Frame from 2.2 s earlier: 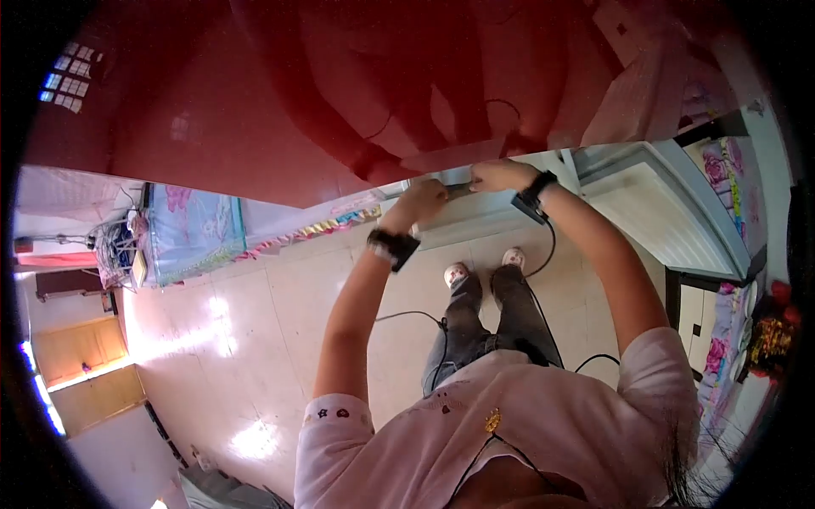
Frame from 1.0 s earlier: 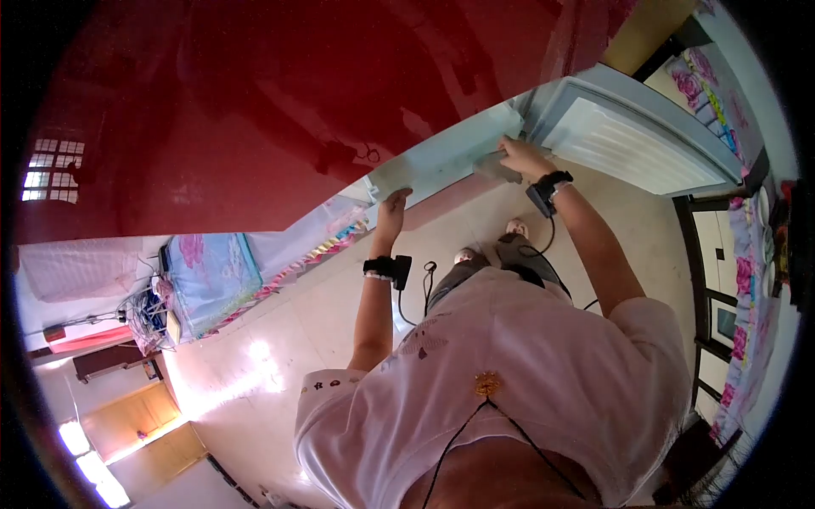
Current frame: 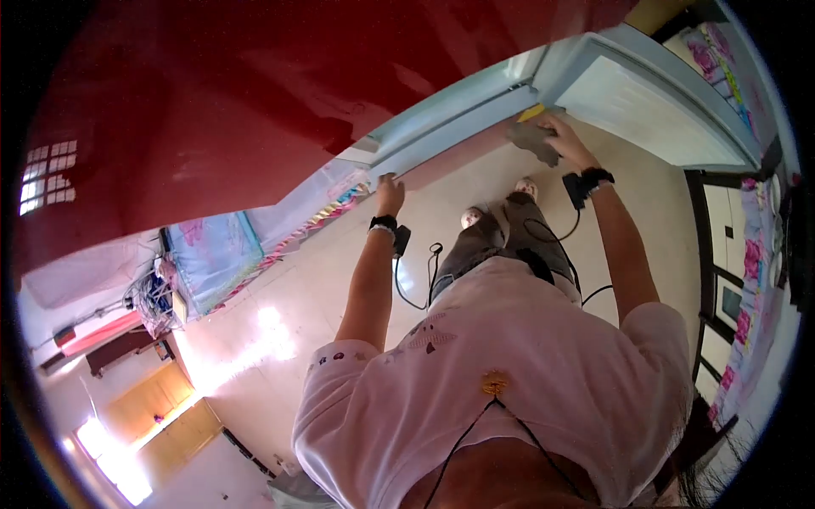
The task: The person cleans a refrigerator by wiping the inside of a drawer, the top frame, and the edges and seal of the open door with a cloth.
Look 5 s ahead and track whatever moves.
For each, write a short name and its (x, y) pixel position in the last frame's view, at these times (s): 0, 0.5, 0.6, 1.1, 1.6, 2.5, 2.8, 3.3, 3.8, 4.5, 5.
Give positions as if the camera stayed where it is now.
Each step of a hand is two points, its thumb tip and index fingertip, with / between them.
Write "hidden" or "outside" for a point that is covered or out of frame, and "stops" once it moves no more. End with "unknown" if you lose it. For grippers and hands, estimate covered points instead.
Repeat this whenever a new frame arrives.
grey-brown cleaning cloth: (531, 140) (706, 219) (728, 224) (716, 186) (715, 188) (584, 354) (563, 330) (572, 342) (572, 366) (594, 355) (653, 326)
red middle refrigerator door: (647, 104) (647, 104) (647, 104) (656, 96) (650, 100) (519, 186) (439, 132) (432, 127) stops
red bottom refrigerator door with yellow sticker: (458, 144) (458, 144) (458, 144) (458, 144) (458, 144) (458, 144) (458, 144) (463, 155) (467, 152) (473, 162) (493, 180)
left hand: (400, 181)/(393, 172) (403, 181)/(379, 167) (410, 188)/(388, 172) (448, 277)/(440, 272) (410, 283)/(411, 282) (389, 262)/(389, 257) (383, 262)/(383, 255) (384, 192)/(370, 185) (388, 186)/(374, 176) (403, 215)/(402, 224) (457, 256)/(464, 261)
right hand: (545, 139)/(539, 124) (718, 223)/(735, 202) (741, 223)/(762, 202) (729, 174)/(748, 152) (732, 172)/(751, 152) (590, 363)/(587, 346) (583, 338)/(579, 322) (590, 352)/(585, 336) (587, 377)/(583, 362) (609, 363)/(606, 351) (658, 331)/(656, 321)

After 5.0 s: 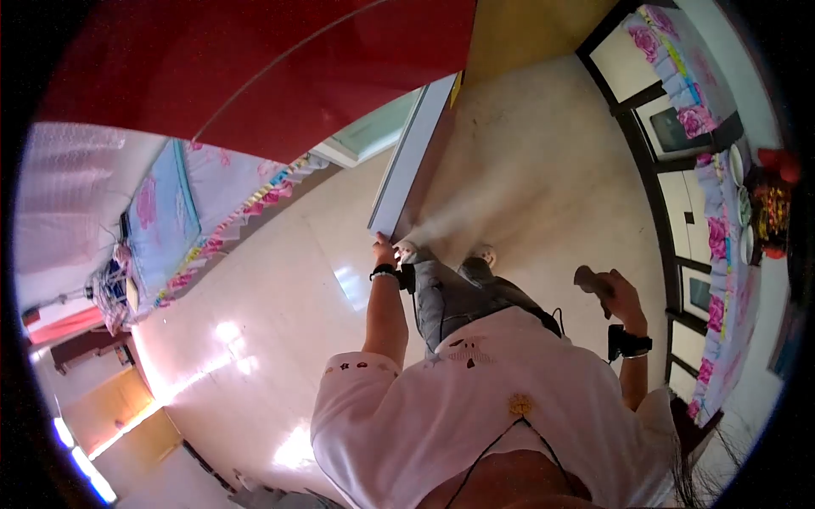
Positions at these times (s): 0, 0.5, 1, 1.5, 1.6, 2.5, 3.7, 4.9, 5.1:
grey-brown cleaning cloth: (593, 285) (594, 273) (566, 239) (526, 167) (525, 150) (478, 105) (465, 94) (466, 92) (482, 109)
red bottom refrigerator door with yellow sticker: (418, 159) (467, 165) (509, 165) (498, 152) (493, 142) (410, 49) stops
left hand: (378, 230)/(387, 238) (486, 250)/(487, 251) (387, 274)/(386, 275) (364, 263)/(367, 264) (361, 228)/(363, 228) (464, 128)/(483, 108) (448, 123)/(464, 95) (454, 112)/(468, 96) (466, 125)/(482, 109)
right hand: (602, 292)/(597, 279) (609, 280)/(601, 262) (577, 241)/(571, 230) (542, 173)/(543, 159) (541, 160)/(543, 146) (482, 134)/(492, 118) (457, 114)/(470, 97) (453, 114)/(467, 99) (462, 133)/(485, 117)

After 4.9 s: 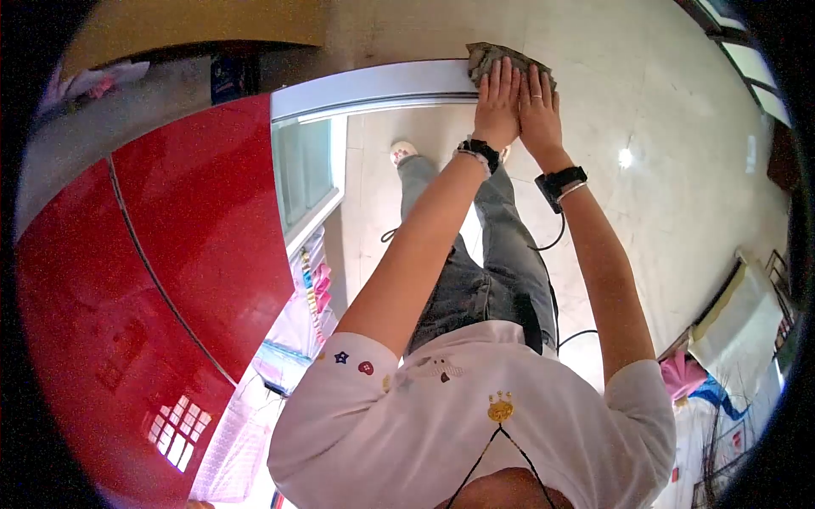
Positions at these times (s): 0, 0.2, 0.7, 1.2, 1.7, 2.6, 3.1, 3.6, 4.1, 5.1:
grey-brown cleaning cloth: (507, 65) (543, 74) (339, 88) (339, 91) (444, 74) (424, 65) (327, 92) (343, 95) (475, 72) (472, 84)
left hand: (518, 103)/(514, 69) (545, 110)/(549, 79) (356, 117)/(343, 87) (365, 115)/(342, 87) (467, 113)/(455, 76) (425, 108)/(425, 68) (355, 122)/(333, 92) (369, 122)/(344, 93) (486, 114)/(482, 78) (469, 124)/(485, 104)
right hand: (518, 105)/(518, 75) (544, 118)/(556, 84) (351, 119)/(349, 87) (356, 116)/(346, 91) (468, 117)/(463, 83) (427, 110)/(429, 70) (337, 125)/(330, 92) (360, 123)/(353, 96) (486, 115)/(489, 86) (495, 110)/(508, 93)

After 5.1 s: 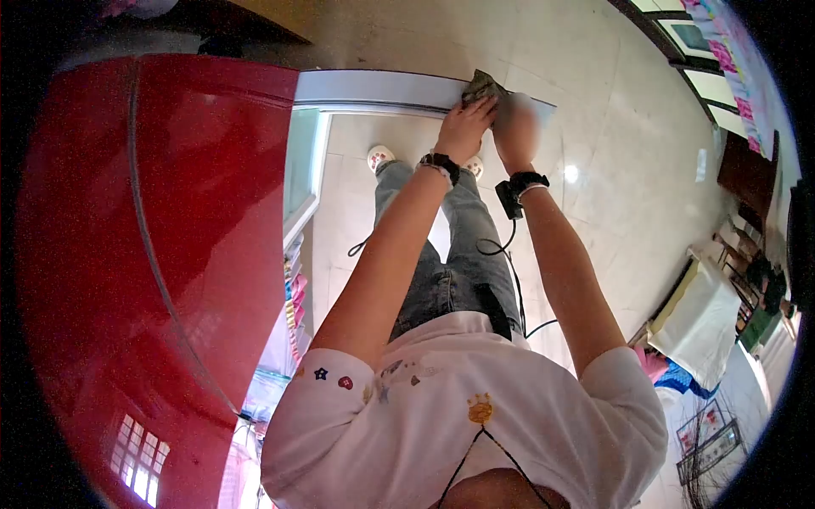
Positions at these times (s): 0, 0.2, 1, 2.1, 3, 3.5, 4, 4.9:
grey-brown cleaning cloth: (483, 92) (459, 91) (434, 208) (437, 240) (398, 238) (419, 203) (412, 123) (446, 120)
left hand: (479, 127)/(495, 110) (449, 125)/(465, 109) (420, 199)/(428, 191) (413, 239)/(410, 225) (378, 229)/(375, 225) (403, 189)/(392, 187) (397, 118)/(390, 114) (427, 113)/(420, 107)
right hand: (498, 117)/(511, 103) (469, 115)/(486, 102) (439, 203)/(441, 198) (466, 244)/(465, 233) (414, 237)/(412, 232) (430, 188)/(427, 188) (425, 113)/(422, 112) (468, 117)/(467, 119)

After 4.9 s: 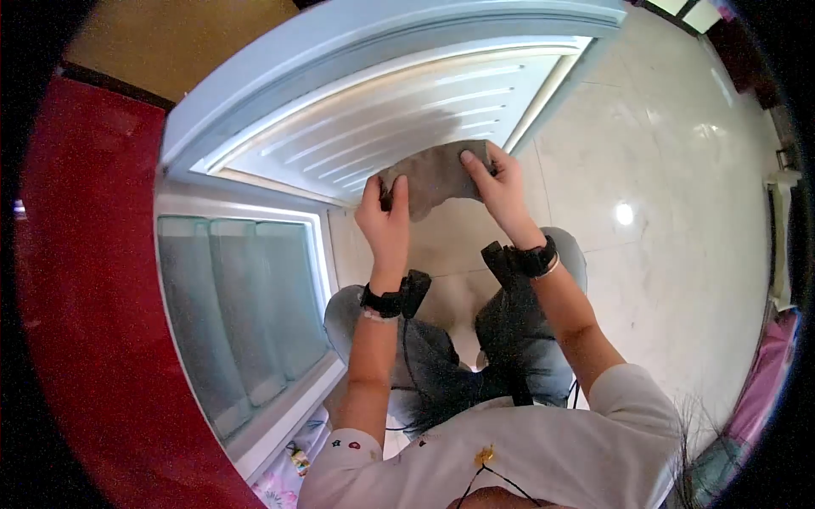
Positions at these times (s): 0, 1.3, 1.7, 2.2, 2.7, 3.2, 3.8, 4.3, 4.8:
grey-brown cleaning cloth: (436, 176) (343, 104) (338, 87) (354, 95) (399, 156) (447, 221) (439, 236) (525, 268) (635, 211)
red bottom refrigerator door with yellow sticker: (395, 115) (395, 115) (395, 115) (395, 115) (348, 79) (360, 82) (369, 78) (403, 98) (418, 127)
left hand: (401, 177)/(391, 175) (281, 94)/(260, 108) (280, 82)/(260, 94) (293, 82)/(272, 89) (253, 77)/(171, 42) (278, 80)/(201, 11) (275, 75)/(207, 21) (294, 108)/(232, 25) (364, 182)/(306, 14)
right hand: (464, 155)/(467, 161) (367, 27)/(405, 37) (369, 18)/(399, 22) (370, 19)/(402, 21) (413, 118)/(434, 115) (449, 184)/(459, 179) (449, 192)/(465, 193) (562, 207)/(582, 165) (664, 134)/(690, 64)

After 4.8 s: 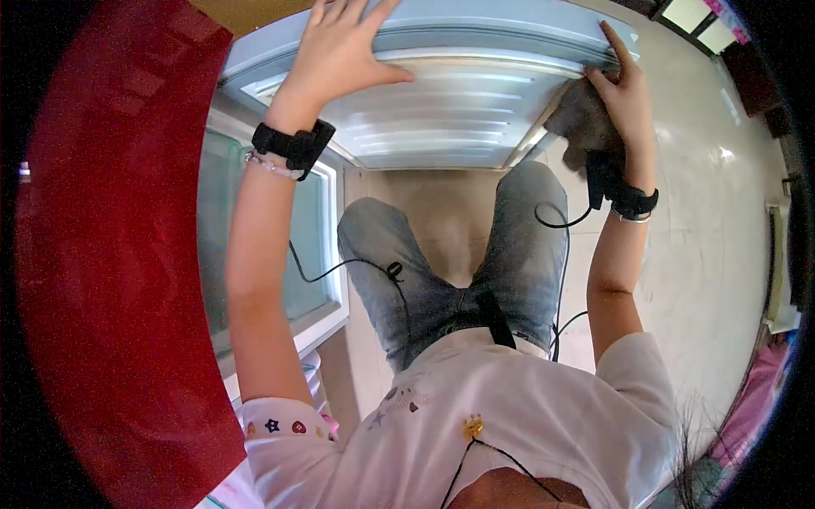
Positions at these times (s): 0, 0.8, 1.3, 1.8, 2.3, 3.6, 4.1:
grey-brown cleaning cloth: (582, 121) (583, 123) (580, 114) (613, 61) (607, 53) (570, 30) (610, 50)
red bottom refrigerator door with yellow sticker: (433, 92) (415, 86) (434, 77) (440, 70) (437, 67) (419, 56) (426, 47)
left hand: (407, 72)/outside (486, 344)/(528, 290) outside outside outside outside outside
right hand: (591, 66)/(602, 22) (597, 66)/(608, 28) (593, 60)/(608, 19) (649, 40)/(659, 37) (586, 48)/(594, 36) (581, 7)/outside (631, 20)/(633, 13)

